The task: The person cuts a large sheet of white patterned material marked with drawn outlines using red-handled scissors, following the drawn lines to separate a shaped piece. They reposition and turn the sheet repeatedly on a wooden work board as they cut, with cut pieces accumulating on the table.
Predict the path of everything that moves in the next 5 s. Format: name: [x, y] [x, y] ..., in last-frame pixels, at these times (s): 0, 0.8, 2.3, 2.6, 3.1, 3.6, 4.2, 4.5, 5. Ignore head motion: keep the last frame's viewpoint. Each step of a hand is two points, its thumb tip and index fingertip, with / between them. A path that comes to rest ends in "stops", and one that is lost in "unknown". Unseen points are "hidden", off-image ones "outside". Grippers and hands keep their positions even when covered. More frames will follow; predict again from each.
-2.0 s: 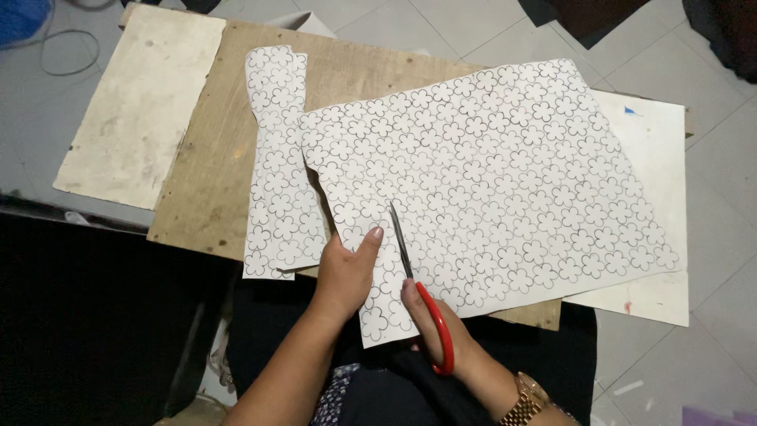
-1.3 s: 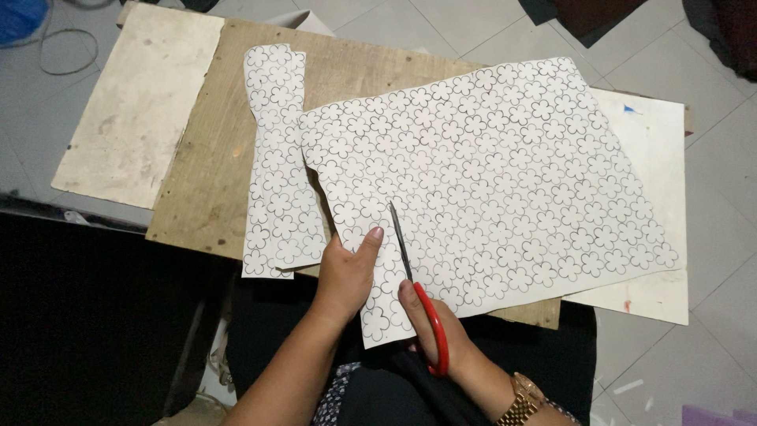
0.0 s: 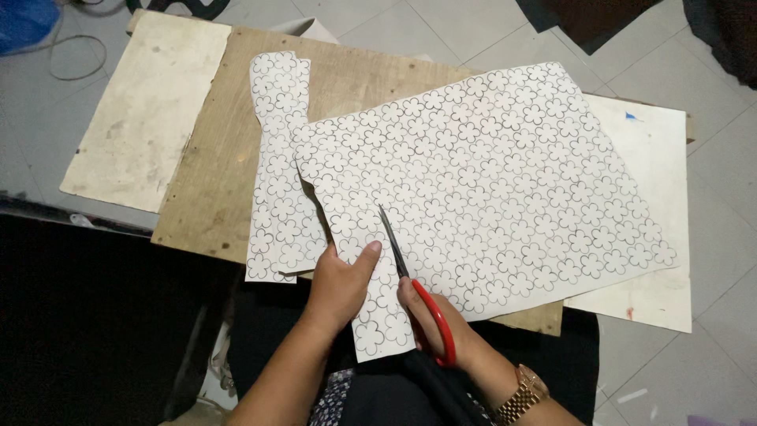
white flower-patterned strip: [357, 233] [362, 247] [369, 258] [369, 259] [370, 262] [372, 264] [372, 270] stops
left hand: [374, 245]/[369, 240] [364, 229]/[364, 227] [365, 232]/[368, 226] [365, 236]/[369, 233] [367, 239]/[372, 239] [361, 231]/[365, 221] [363, 217]/[364, 211] stops
right hand: [407, 278]/[406, 327] [400, 279]/[405, 319] [397, 290]/[390, 327] [398, 282]/[387, 317] [395, 280]/[387, 321] [397, 286]/[395, 325] [395, 268]/[397, 313] [401, 269]/[404, 308] [402, 273]/[397, 312]

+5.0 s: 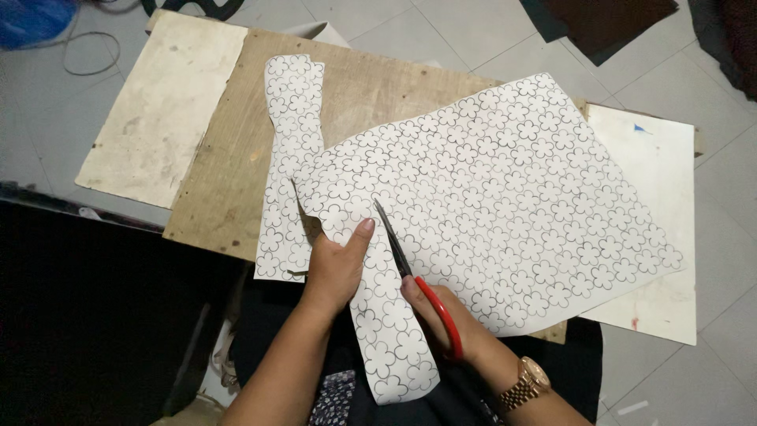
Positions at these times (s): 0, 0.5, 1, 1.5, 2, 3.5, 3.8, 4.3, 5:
red-handled scissors: [412, 277] [416, 279] [421, 250] [447, 278] [443, 295] [441, 299] [446, 295] [437, 292] [429, 293]
large white flower-patterned sheet: [491, 209] [498, 210] [499, 184] [520, 213] [516, 214] [519, 221] [522, 223] [522, 227] [526, 232]
white flower-patterned strip: [378, 275] [376, 260] [387, 208] [393, 188] [376, 198] [390, 212] [388, 214] [388, 216] [395, 215]
left hand: [369, 224]/[372, 218] [363, 190]/[363, 188] [388, 155]/[392, 136] [417, 199]/[414, 169] [403, 208]/[402, 185] [414, 226]/[413, 192] [412, 234]/[412, 202] [411, 234]/[410, 206] [413, 236]/[419, 206]
right hand: [407, 277]/[400, 316] [412, 285]/[409, 317] [426, 257]/[406, 282] [463, 295]/[432, 316] [451, 313]/[438, 332] [438, 320]/[387, 308] [456, 326]/[381, 294] [445, 308]/[382, 305] [425, 309]/[376, 295]

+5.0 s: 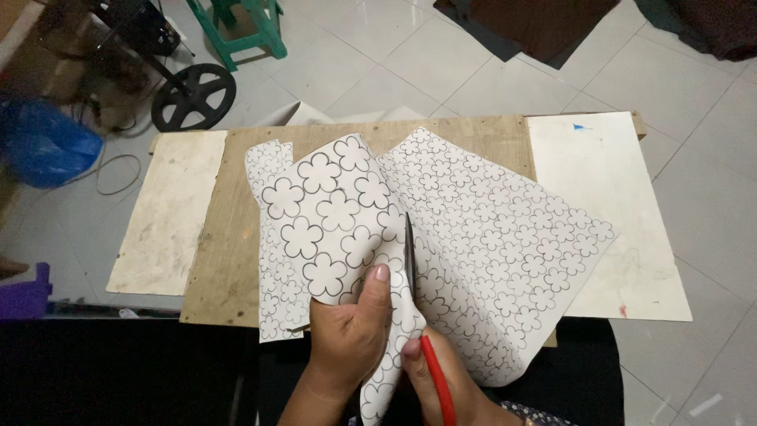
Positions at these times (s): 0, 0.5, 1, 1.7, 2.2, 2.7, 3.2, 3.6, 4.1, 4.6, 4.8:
red-handled scissors: [418, 322] [414, 323] [417, 315] [417, 318] [419, 313] [412, 302] [412, 303] [422, 299] [421, 310] [426, 307] [430, 303]
left hand: [383, 273]/[385, 245] [380, 274]/[384, 246] [359, 267]/[361, 264] [368, 275]/[373, 268] [371, 266]/[376, 270] [368, 257]/[375, 250] [365, 258]/[374, 247] [386, 264]/[394, 253] [380, 274]/[393, 273] [386, 270]/[395, 257] [392, 266]/[397, 257]
right hand: [412, 337]/[374, 333] [406, 339]/[371, 327] [418, 330]/[389, 354] [433, 342]/[398, 360] [430, 339]/[417, 351] [422, 320]/[422, 343] [422, 318]/[424, 346] [428, 321]/[409, 337] [431, 326]/[432, 351] [429, 325]/[399, 335] [418, 314]/[396, 332]

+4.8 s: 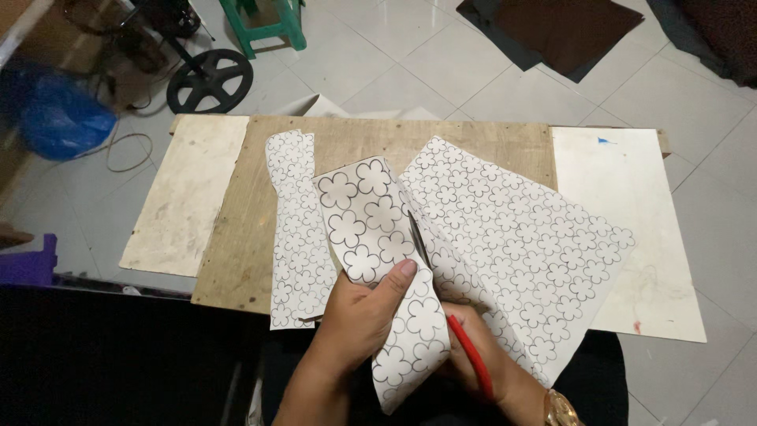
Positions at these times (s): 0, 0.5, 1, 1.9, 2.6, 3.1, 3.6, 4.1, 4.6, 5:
red-handled scissors: [441, 304] [440, 301] [426, 313] [426, 325] [424, 320] [424, 314] [426, 311] [416, 319] [423, 316] [424, 318]
large white flower-patterned sheet: [510, 252] [509, 254] [502, 255] [501, 259] [501, 259] [504, 262] [506, 264] [508, 268] stops
white flower-patterned strip: [387, 263] [388, 262] [383, 280] [389, 301] [388, 302] [393, 306] [397, 307] [383, 312] [392, 319] [389, 320]
left hand: [409, 264]/[414, 256] [408, 262]/[417, 258] [354, 245]/[367, 229] [379, 260]/[386, 245] [375, 258]/[386, 246] [386, 266]/[392, 266] [390, 267]/[400, 260] [372, 240]/[380, 233] [379, 256]/[390, 250] [376, 254]/[388, 251]
right hand: [430, 314]/[403, 331] [441, 325]/[403, 324] [420, 332]/[403, 334] [413, 337]/[389, 344] [406, 347]/[385, 340] [420, 331]/[383, 336] [404, 344]/[385, 336] [408, 337]/[380, 330] [427, 340]/[382, 334] [425, 338]/[383, 342]

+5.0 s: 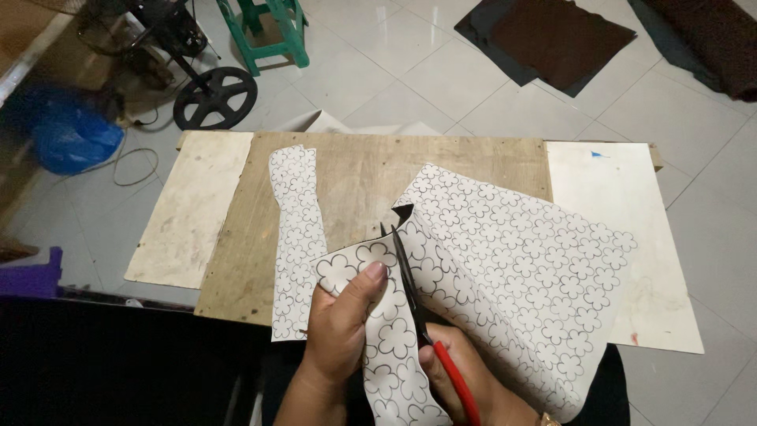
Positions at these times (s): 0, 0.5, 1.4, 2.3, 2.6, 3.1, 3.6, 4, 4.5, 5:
red-handled scissors: [422, 329] [422, 325] [426, 295] [499, 332] [491, 322] [521, 317] [633, 328] [699, 336] [568, 308] [535, 302]
large white flower-patterned sheet: [511, 280] [511, 281] [497, 285] [497, 285] [497, 285] [497, 285] [486, 295] [513, 246] [465, 246] [494, 233]
white flower-patterned strip: [388, 331] [381, 332] [331, 315] [303, 221] [311, 235] [295, 236] stops
left hand: [375, 266]/[387, 262] [369, 269]/[381, 260] [315, 255]/[350, 238] [344, 239]/[280, 228] [311, 217]/[279, 175] [290, 262]/[241, 240] [379, 330]/[392, 323] [377, 188]/[390, 181] [403, 296]/[398, 272] [406, 287]/[416, 277]
right hand: [422, 348]/[382, 353] [418, 343]/[385, 347] [420, 317]/[424, 336] [489, 370]/[490, 373] [467, 339]/[463, 363] [501, 333]/[504, 345] [588, 329]/[612, 342] [628, 332]/[648, 345] [528, 319]/[540, 328] [510, 322]/[519, 322]

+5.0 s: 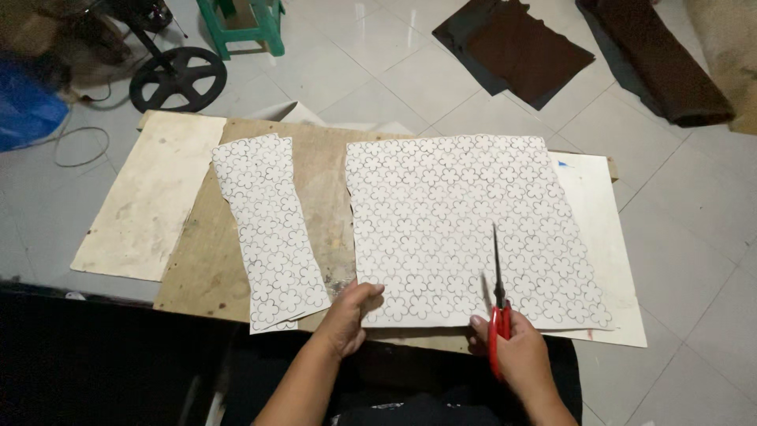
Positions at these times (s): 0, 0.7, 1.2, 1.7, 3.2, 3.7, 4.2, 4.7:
red-handled scissors: [500, 301] [465, 337] [487, 387] [431, 348] stops
large white flower-patterned sheet: [467, 233] [459, 226] [465, 221] stops
left hand: [379, 284]/[389, 275] [381, 302]/[388, 294] [391, 282]/[394, 274] [404, 288]/[401, 271] [403, 292]/[397, 279] stops
right hand: [477, 319]/[484, 320] [476, 338]/[449, 371] [495, 391]/[489, 425] [437, 350]/[417, 389] [435, 351]/[422, 392] [432, 353]/[425, 397] [432, 353]/[426, 397] [424, 357]/[423, 399]

